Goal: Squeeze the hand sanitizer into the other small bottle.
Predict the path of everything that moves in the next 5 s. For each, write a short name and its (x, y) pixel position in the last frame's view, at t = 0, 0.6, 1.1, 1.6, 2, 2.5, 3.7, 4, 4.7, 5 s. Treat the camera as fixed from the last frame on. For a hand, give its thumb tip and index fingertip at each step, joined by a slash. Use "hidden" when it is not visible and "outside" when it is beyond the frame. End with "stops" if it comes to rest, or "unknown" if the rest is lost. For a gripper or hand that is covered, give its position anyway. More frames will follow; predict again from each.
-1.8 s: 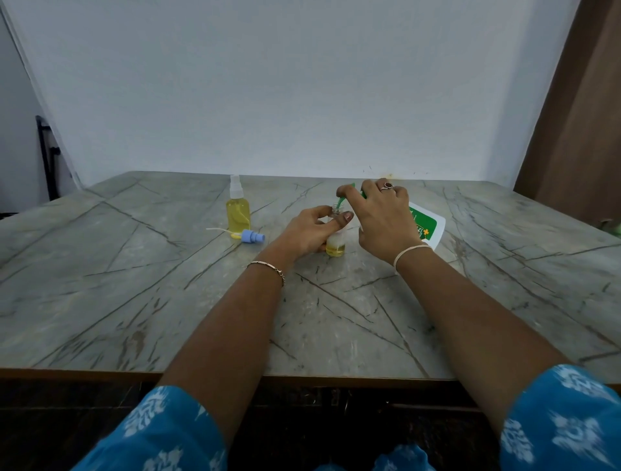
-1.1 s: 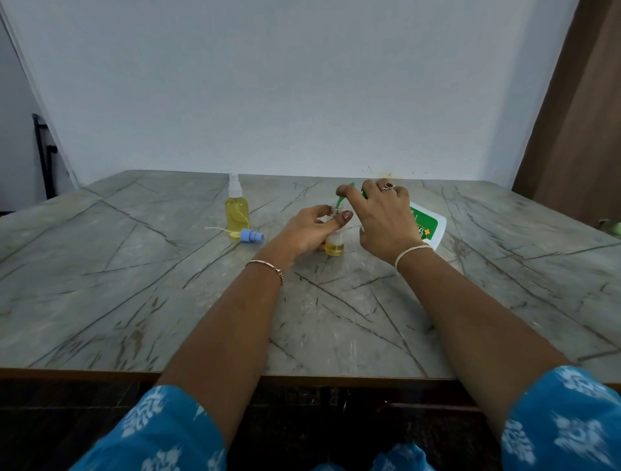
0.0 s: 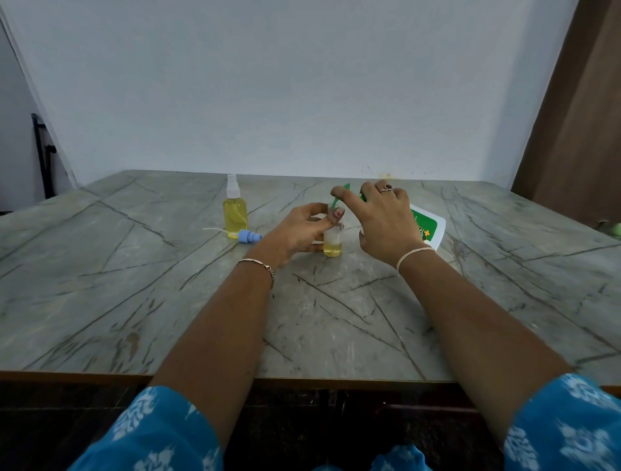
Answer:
left hand: (340, 210)/(335, 210) (341, 214)/(335, 211) (340, 255)/(337, 219) (343, 257)/(338, 214) (344, 252)/(338, 215) (345, 252)/(340, 217) (347, 250)/(338, 218) stops

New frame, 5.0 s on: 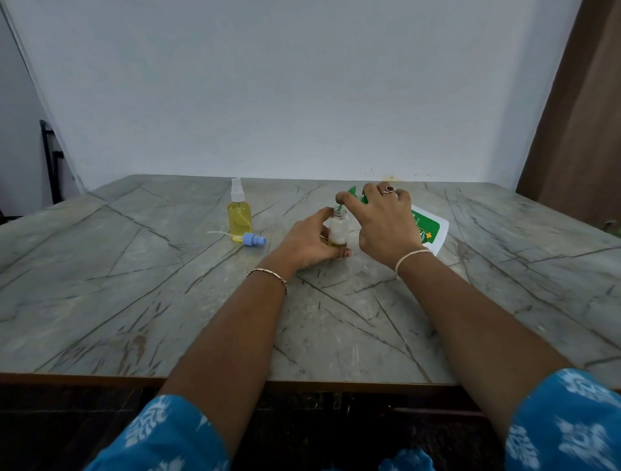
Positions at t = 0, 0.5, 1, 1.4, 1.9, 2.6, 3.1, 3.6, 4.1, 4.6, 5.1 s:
right hand: (371, 229)/(345, 197) (368, 227)/(332, 185) (369, 227)/(344, 197) stops

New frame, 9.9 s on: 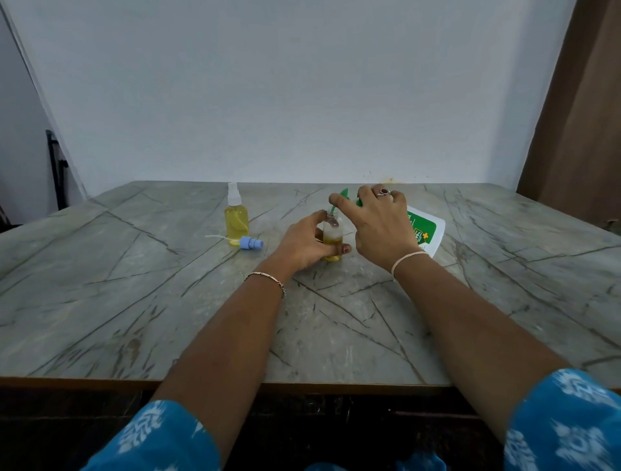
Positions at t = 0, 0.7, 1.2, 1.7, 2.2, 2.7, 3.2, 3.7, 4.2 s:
right hand: (367, 232)/(339, 196) (364, 233)/(339, 198) (360, 232)/(340, 197) (364, 233)/(335, 197) (364, 233)/(337, 197) (360, 232)/(339, 197) (348, 240)/(338, 175) (370, 243)/(337, 187) (365, 232)/(337, 190)

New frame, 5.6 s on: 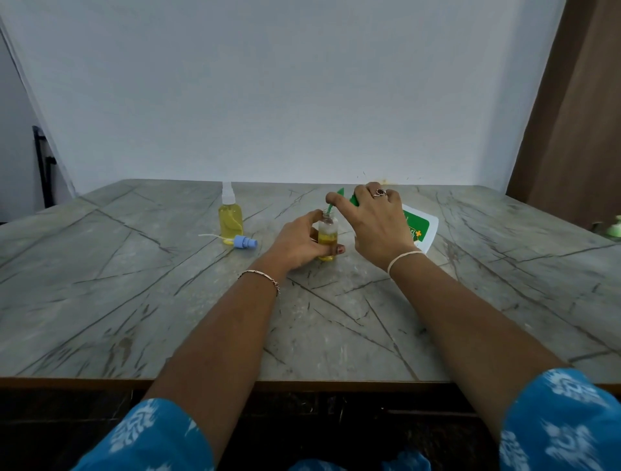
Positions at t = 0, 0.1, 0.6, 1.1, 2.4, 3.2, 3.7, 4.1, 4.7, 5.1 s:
right hand: (366, 233)/(335, 196) (368, 233)/(335, 196) (363, 233)/(336, 195) (367, 229)/(335, 197) (365, 235)/(335, 184) (360, 238)/(337, 190) (355, 237)/(335, 191) (352, 237)/(335, 189) (360, 235)/(331, 188) (353, 233)/(334, 195)

